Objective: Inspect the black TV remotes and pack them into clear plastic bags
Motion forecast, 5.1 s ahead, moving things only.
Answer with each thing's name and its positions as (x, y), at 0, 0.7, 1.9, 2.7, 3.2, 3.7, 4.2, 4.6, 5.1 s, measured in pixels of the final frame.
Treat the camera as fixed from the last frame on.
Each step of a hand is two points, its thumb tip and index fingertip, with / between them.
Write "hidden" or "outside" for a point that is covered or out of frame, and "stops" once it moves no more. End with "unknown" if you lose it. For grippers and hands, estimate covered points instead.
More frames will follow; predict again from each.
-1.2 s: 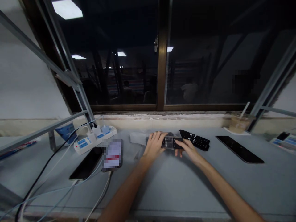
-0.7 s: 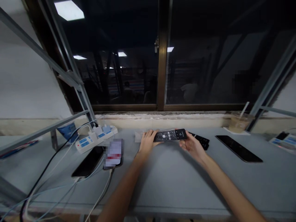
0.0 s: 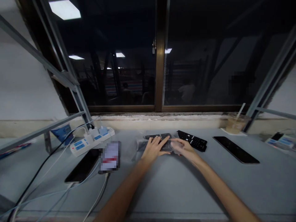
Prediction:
black TV remote: (194, 142) (194, 142) (193, 141) (192, 141) (189, 145) (188, 131) (185, 134) (186, 134) (186, 129)
clear plastic bag: (158, 146) (159, 147) (163, 141) stops
clear plastic bag: hidden hidden hidden (137, 141) (133, 141) (143, 139) (154, 152) (151, 143) (152, 153)
left hand: (169, 155)/(168, 137) (170, 153)/(167, 136) (159, 148)/(161, 142) (142, 140)/(141, 137) (136, 139)/(137, 141) (143, 139)/(149, 133) (160, 153)/(162, 145) (149, 145)/(159, 137) (162, 152)/(165, 150)
right hand: (171, 143)/(168, 142) (170, 142)/(169, 143) (187, 140)/(184, 135) (194, 144)/(189, 139) (188, 146)/(187, 139) (188, 134)/(188, 128) (185, 135)/(184, 130) (185, 134)/(183, 131) (187, 134)/(183, 131)

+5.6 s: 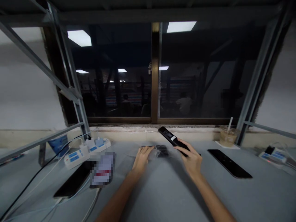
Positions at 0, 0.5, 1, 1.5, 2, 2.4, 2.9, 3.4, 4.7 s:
black TV remote: (174, 141) (175, 140) (174, 141) (174, 141) (177, 148) (177, 152) (162, 160) (159, 161) (162, 152)
clear plastic bag: (144, 155) (145, 158) (143, 156) (145, 158) (144, 156) (144, 157) (140, 161) (136, 157) (146, 155)
left hand: (145, 159)/(155, 148) (150, 159)/(158, 156) (149, 156)/(153, 155) (151, 160)/(157, 157) (150, 157)/(154, 155) (156, 160)/(158, 154) (160, 164)/(159, 158) (158, 162)/(160, 156) (153, 158)/(153, 150)
right hand: (181, 149)/(174, 147) (185, 152)/(174, 151) (183, 152)/(173, 151) (178, 147)/(177, 143) (189, 144)/(188, 141) (185, 144)/(186, 145) (168, 152)/(168, 157) (165, 157)/(159, 151) (174, 148)/(171, 145)

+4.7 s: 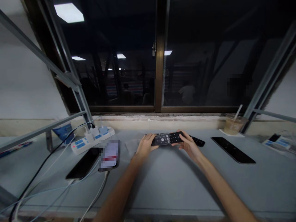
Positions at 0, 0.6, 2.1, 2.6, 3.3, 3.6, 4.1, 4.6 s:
black TV remote: (166, 139) (171, 139) (159, 146) (157, 148) (159, 145) (160, 147) stops
clear plastic bag: (150, 142) (151, 144) (156, 146) (158, 148) (161, 144) (163, 146) stops
left hand: (157, 145)/(157, 138) (161, 149)/(159, 140) (165, 152)/(168, 137) (167, 156)/(172, 142) (161, 149)/(164, 141) (167, 154)/(166, 141) (148, 138)/(148, 135) (136, 137)/(137, 133)
right hand: (179, 135)/(176, 132) (187, 130)/(181, 128) (171, 144)/(168, 139) (167, 148)/(168, 147) (180, 136)/(172, 142) (171, 143)/(169, 144) (175, 141)/(176, 146) (174, 144)/(173, 143)

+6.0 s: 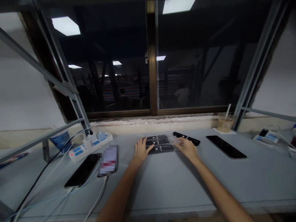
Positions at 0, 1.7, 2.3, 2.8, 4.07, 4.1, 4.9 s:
black TV remote: (187, 138) (184, 135) (169, 133) (169, 130) (175, 140) stops
left hand: (151, 145)/(147, 138) (146, 146)/(151, 145) (148, 144)/(152, 143) (147, 143)/(149, 143) (156, 148)/(158, 140) (156, 148)/(158, 140) (157, 149)/(160, 144)
right hand: (175, 143)/(176, 141) (185, 138)/(185, 134) (180, 141)/(169, 136) (182, 141)/(170, 137) (185, 132)/(183, 132) stops

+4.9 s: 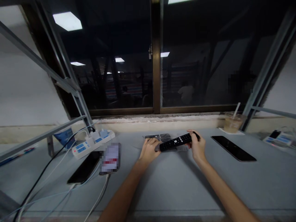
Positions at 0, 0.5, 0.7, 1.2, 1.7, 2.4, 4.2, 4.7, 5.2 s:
black TV remote: (178, 141) (176, 143) (176, 143) (161, 148) (156, 149) (162, 141) (163, 153) stops
clear plastic bag: (148, 147) (148, 148) (149, 148) (147, 148) (148, 148) (155, 143) (166, 152) (166, 153) (168, 154)
left hand: (160, 148)/(163, 143) (161, 150)/(163, 148) (163, 152)/(164, 149) (163, 149)/(162, 147) (165, 151)/(166, 142) (161, 147)/(157, 139) (172, 161)/(168, 147) (164, 150)/(159, 140) (165, 150)/(160, 140)
right hand: (190, 132)/(187, 132) (186, 131)/(185, 134) (184, 132)/(184, 134) (169, 143)/(163, 142) (167, 145)/(161, 140) (176, 138)/(171, 134) (174, 149)/(177, 152) (176, 151)/(177, 148) (178, 147)/(180, 139)

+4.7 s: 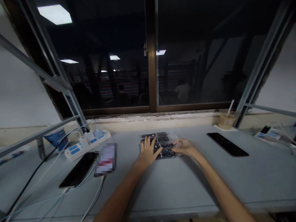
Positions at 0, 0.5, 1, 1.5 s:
left hand: (161, 149)/(156, 139) (162, 149)/(157, 139) (163, 149)/(158, 141) (169, 155)/(166, 143)
right hand: (172, 150)/(174, 146) (175, 146)/(176, 137) (169, 145)/(171, 146) (170, 146)/(171, 148)

